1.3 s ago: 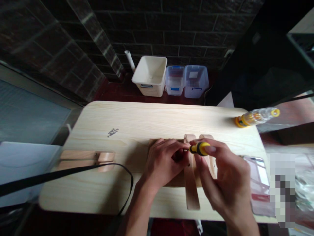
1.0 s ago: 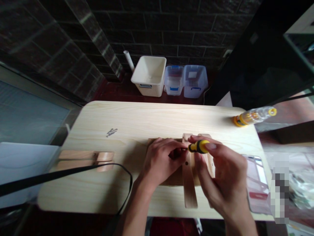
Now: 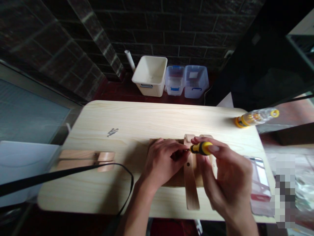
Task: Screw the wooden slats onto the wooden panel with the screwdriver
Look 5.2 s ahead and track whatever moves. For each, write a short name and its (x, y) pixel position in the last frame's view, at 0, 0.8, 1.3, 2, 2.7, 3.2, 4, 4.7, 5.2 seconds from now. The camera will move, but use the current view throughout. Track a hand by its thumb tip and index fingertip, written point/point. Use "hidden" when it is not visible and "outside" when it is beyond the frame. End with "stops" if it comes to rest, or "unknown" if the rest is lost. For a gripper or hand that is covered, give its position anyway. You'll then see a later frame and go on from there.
yellow and black screwdriver: (201, 148) (203, 149) (203, 151) stops
right hand: (202, 162)/(207, 151) (206, 161)/(209, 154) (206, 164)/(209, 158) (212, 166)/(217, 161) (212, 166)/(215, 153) (212, 165)/(216, 156) (213, 165)/(218, 158) (211, 166)/(218, 159) (210, 166)/(215, 160)

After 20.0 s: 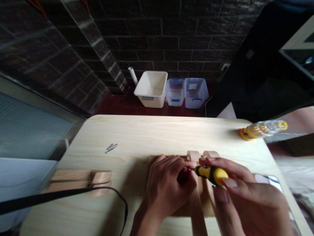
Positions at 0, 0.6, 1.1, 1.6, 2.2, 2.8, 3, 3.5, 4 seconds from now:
yellow and black screwdriver: (211, 174) (212, 173) (214, 173) (208, 172) (206, 176) (202, 178) (205, 180) (208, 176) (207, 171)
right hand: (212, 189)/(223, 187) (211, 190)/(224, 187) (214, 191)/(226, 183) (212, 190)/(220, 177) (210, 193)/(220, 177) (211, 189)/(213, 180) (210, 189)/(213, 182) (215, 189)/(216, 175) (213, 186)/(215, 171)

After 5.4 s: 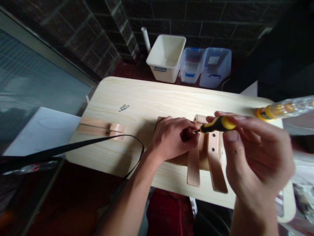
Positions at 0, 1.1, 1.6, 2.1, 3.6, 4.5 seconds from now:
yellow and black screwdriver: (217, 125) (217, 122) (218, 126) (217, 124) (218, 124) (208, 122)
left hand: (193, 136)/(194, 132) (193, 135)/(194, 131) (194, 135)/(196, 130) (193, 136)/(195, 131) (198, 128)/(192, 119) (213, 131)/(221, 112)
right hand: (226, 136)/(235, 123) (226, 134)/(239, 119) (227, 138)/(242, 122) (224, 138)/(239, 120) (249, 139)/(233, 116) (234, 123)/(214, 127)

